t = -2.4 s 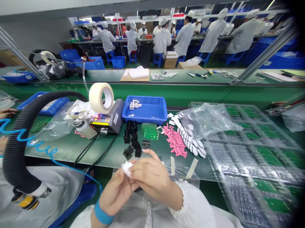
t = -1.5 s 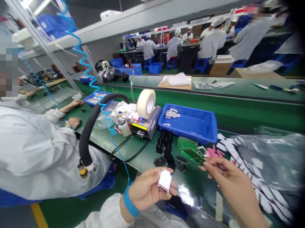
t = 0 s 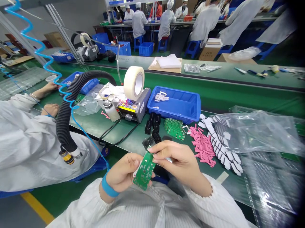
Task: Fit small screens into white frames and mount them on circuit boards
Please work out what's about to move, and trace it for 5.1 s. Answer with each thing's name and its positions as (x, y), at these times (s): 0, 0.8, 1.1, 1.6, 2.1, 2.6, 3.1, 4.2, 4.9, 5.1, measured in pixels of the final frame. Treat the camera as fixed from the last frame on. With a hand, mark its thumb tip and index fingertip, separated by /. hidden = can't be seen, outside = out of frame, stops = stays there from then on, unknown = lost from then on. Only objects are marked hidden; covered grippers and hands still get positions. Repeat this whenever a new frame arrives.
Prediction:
green circuit board: (144, 170) (170, 130) (215, 83) (208, 93) (227, 98) (227, 98) (227, 98) hidden hidden hidden
white plastic frame: (186, 129) (186, 129) (186, 129) (186, 129) (188, 130) (157, 160) (125, 160) (111, 190) (176, 209) (176, 209)
small dark screen: hidden hidden hidden hidden hidden hidden (177, 144) hidden (181, 180) (180, 181)
left hand: (139, 160)/(150, 168) (158, 146)/(161, 136) (144, 140)/(148, 137) (130, 148)/(130, 144) (149, 152)/(151, 149) (157, 158)/(158, 150) (122, 158)/(125, 153) (110, 187)/(119, 177) outside/(181, 200) (180, 225)/(189, 206)
right hand: (154, 157)/(154, 161) (162, 148)/(161, 141) (205, 97)/(209, 96) (204, 96)/(207, 94) (189, 131)/(193, 133) (165, 159)/(163, 162) (174, 145)/(174, 140) (134, 181)/(123, 171) (190, 175)/(188, 179) (187, 171)/(185, 177)

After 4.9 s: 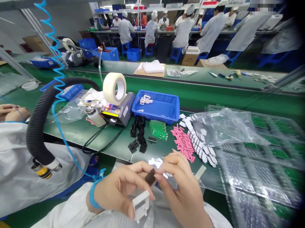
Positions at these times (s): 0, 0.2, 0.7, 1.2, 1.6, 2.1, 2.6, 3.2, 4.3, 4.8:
white plastic frame: (141, 205) (143, 205) (141, 203) (126, 163) (128, 177) (120, 180) (128, 195) (131, 192) (130, 178) (125, 164)
small dark screen: (151, 177) (150, 178) (149, 178) (136, 155) (140, 167) (136, 169) (139, 170) (139, 169) (139, 162) (139, 158)
left hand: (141, 224)/(148, 196) (145, 220)/(155, 200) outside/(154, 197) (122, 158)/(133, 157) (121, 173)/(135, 170) (112, 174)/(129, 175) (122, 223)/(140, 189) (126, 214)/(142, 187) (125, 183)/(138, 174) (120, 158)/(133, 159)
right hand: (160, 172)/(158, 175) (158, 168)/(156, 174) (155, 167)/(154, 174) (159, 159)/(158, 163) (135, 169)/(134, 160) (139, 188)/(141, 160) (146, 161)/(146, 167) (146, 159)/(145, 166) (147, 161)/(145, 167) (150, 164)/(150, 152)

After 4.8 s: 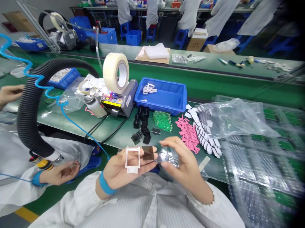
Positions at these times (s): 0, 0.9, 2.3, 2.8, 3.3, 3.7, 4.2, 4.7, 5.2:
white plastic frame: (132, 159) (144, 150) (155, 158) (155, 160) (154, 163) (144, 155) (154, 174) (157, 178) (158, 185)
small dark screen: (148, 153) (150, 148) (155, 157) (154, 159) (154, 162) (143, 154) (154, 172) (157, 174) hidden
white backing sheet: hidden hidden (216, 144) (199, 145) (177, 145) (153, 146) (169, 169) (167, 177) (160, 182)
left hand: (127, 153)/(142, 154) (147, 152)/(143, 141) (153, 154)/(161, 153) unknown
right hand: (158, 157)/(158, 146) (153, 153)/(163, 155) (221, 149)/(215, 146) unknown

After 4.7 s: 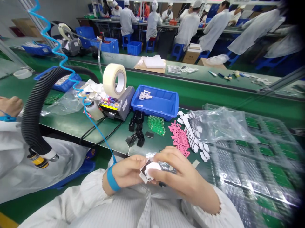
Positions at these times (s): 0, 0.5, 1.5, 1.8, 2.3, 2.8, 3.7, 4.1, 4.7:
white plastic frame: (145, 172) (146, 179) (146, 163) (143, 163) (130, 170) (122, 156) (69, 160) (107, 148) (131, 150)
small dark screen: (145, 169) hidden hidden hidden hidden hidden (69, 160) (107, 148) (132, 150)
white backing sheet: (153, 170) (147, 177) (146, 163) (143, 163) (131, 170) (122, 157) hidden hidden hidden
pink connector strip: hidden hidden (149, 156) (143, 155) (137, 163) (125, 155) hidden hidden hidden
left hand: (144, 161)/(154, 171) (144, 169)/(154, 176) (143, 158)/(155, 157) (141, 158)/(151, 160) (129, 160)/(145, 164) (118, 165)/(125, 150) (67, 164)/(69, 155) (106, 147)/(108, 143) (129, 151)/(135, 143)
right hand: (159, 173)/(150, 171) (152, 187)/(142, 185) (159, 157)/(158, 161) (148, 153)/(146, 158) (134, 175)/(127, 160) (122, 159)/(121, 154) (112, 110)/(114, 116) (101, 160)/(106, 165) (136, 147)/(137, 153)

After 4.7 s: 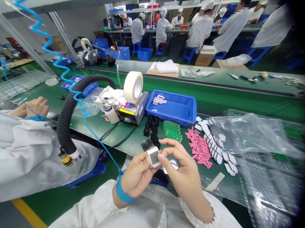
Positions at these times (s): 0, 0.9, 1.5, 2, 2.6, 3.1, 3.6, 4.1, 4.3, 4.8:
white plastic frame: (154, 157) (171, 178) (178, 181) (186, 181) (150, 179) hidden hidden hidden hidden hidden
white backing sheet: hidden (171, 178) (178, 180) (186, 181) (151, 179) hidden hidden hidden hidden hidden
pink connector strip: hidden hidden (178, 189) (187, 191) (144, 181) hidden hidden hidden hidden hidden
green circuit board: hidden outside outside (279, 203) (152, 159) (149, 167) (159, 138) (212, 93) (208, 91) (214, 94)
right hand: (159, 154)/(160, 161) (173, 180)/(168, 175) outside (283, 220)/(286, 217) (166, 173)/(164, 168) (165, 173)/(159, 174) (156, 160)/(157, 150) (200, 115)/(201, 109) (206, 100)/(208, 99) (183, 104)/(182, 103)

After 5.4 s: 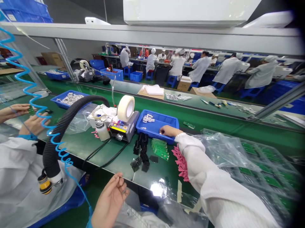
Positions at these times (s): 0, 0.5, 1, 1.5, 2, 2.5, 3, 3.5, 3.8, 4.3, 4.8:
bunch of white plastic frames: (148, 118) (148, 118) (147, 120) (165, 121) (170, 157) (172, 154) (161, 159) stops
white plastic frame: hidden hidden hidden hidden hidden (168, 166) (165, 165) (105, 188) (63, 188) (76, 187) (116, 198)
small dark screen: hidden hidden hidden hidden hidden hidden hidden hidden (89, 185) (79, 187) (128, 185)
left hand: (121, 177)/(120, 173) (121, 174)/(119, 171) (113, 172)/(112, 169) (123, 173)/(123, 170) (152, 175)/(154, 175) (169, 171)/(166, 164) (168, 170)/(167, 163) (104, 188)/(109, 182) (62, 192)/(66, 180) (75, 187)/(79, 182) (110, 205)/(125, 195)
right hand: (159, 134)/(159, 133) (151, 128)/(153, 124) (144, 124)/(146, 121) (164, 122)/(166, 119) (169, 158)/(169, 158) (172, 153)/(171, 154) (166, 166)/(164, 169) (156, 156)/(155, 154) (84, 194)/(85, 188) (75, 185)/(79, 178) (125, 193)/(125, 180)

